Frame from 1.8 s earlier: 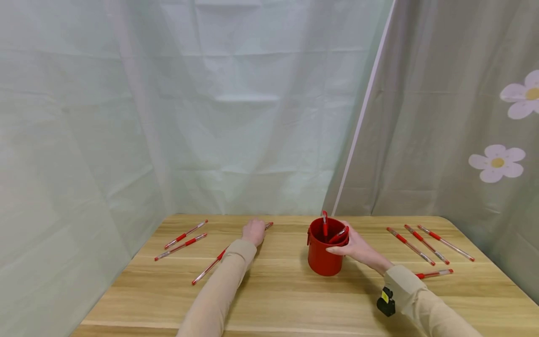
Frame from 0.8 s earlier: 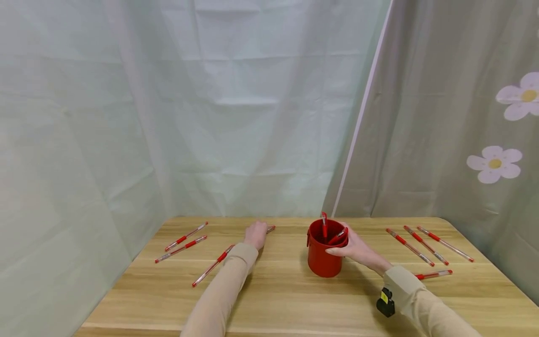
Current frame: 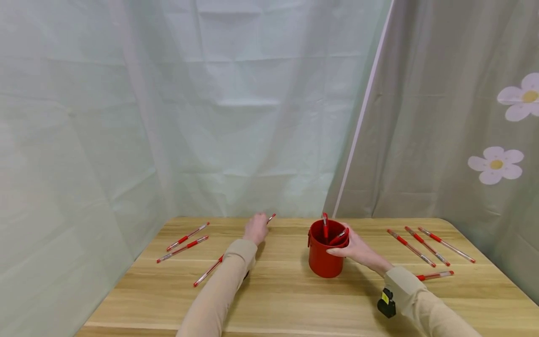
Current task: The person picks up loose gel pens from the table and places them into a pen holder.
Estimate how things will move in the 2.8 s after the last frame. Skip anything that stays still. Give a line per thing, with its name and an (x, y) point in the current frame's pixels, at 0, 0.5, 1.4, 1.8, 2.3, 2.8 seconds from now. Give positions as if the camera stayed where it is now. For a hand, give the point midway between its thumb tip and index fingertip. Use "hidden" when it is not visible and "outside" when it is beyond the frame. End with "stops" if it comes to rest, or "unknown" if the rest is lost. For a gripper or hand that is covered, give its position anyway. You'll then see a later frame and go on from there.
red gel pen: (269, 220) (268, 215) (266, 209) (264, 208) (263, 206) (264, 199)
left hand: (256, 228) (256, 222) (257, 215) (256, 210) (256, 204) (260, 197)

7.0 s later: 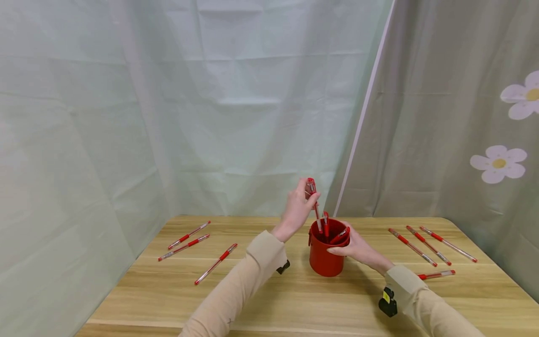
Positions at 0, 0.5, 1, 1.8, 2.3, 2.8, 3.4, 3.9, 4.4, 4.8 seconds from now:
red gel pen: (316, 206) (316, 209) (318, 213) (319, 218) (320, 222) (320, 225) stops
left hand: (309, 190) (310, 193) (310, 194) (313, 204) (314, 207) (313, 210) (313, 213) stops

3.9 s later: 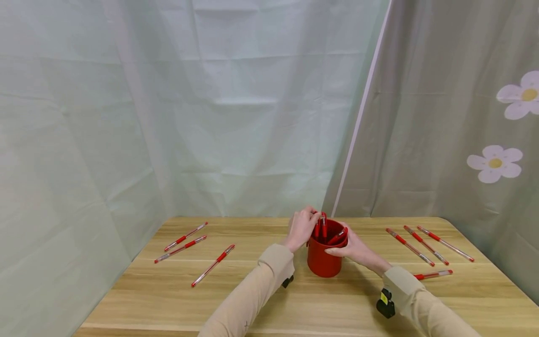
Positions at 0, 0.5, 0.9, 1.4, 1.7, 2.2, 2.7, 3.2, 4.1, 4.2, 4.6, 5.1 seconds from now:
left hand: (311, 214) (311, 213) (312, 216) (313, 215) (310, 215) (304, 210) (293, 208) (286, 211) (273, 220) (270, 221) (260, 225) (248, 229)

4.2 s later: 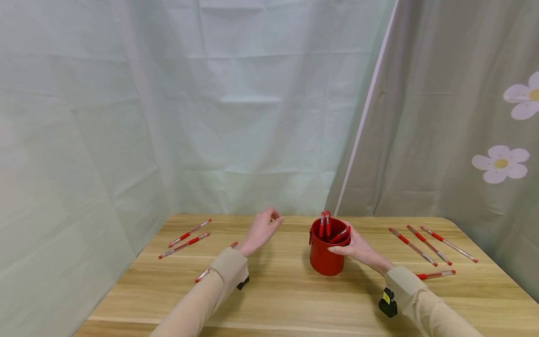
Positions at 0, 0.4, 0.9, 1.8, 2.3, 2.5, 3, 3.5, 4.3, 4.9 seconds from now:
red gel pen: (207, 271) (207, 271) (207, 271) (207, 271) (207, 271) (207, 271) (233, 246) (234, 246) stops
left hand: (273, 219) (263, 223) (251, 227) (230, 238) (224, 245) (221, 248) stops

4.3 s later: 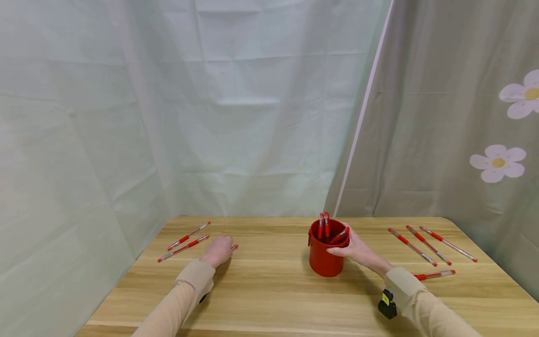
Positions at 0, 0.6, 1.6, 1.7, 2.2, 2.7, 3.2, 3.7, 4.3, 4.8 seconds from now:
red gel pen: (233, 248) (234, 248) (234, 244) (234, 243) (237, 240) (243, 232) (248, 228) (254, 223) (261, 218) (267, 213)
left hand: (219, 252) (221, 252) (224, 248) (224, 247) (224, 245) (230, 237) (235, 232) (242, 226) (251, 220) (257, 215)

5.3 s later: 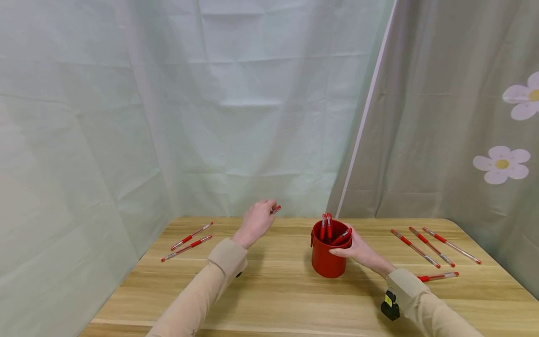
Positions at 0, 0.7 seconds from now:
left hand: (264, 212) (273, 206)

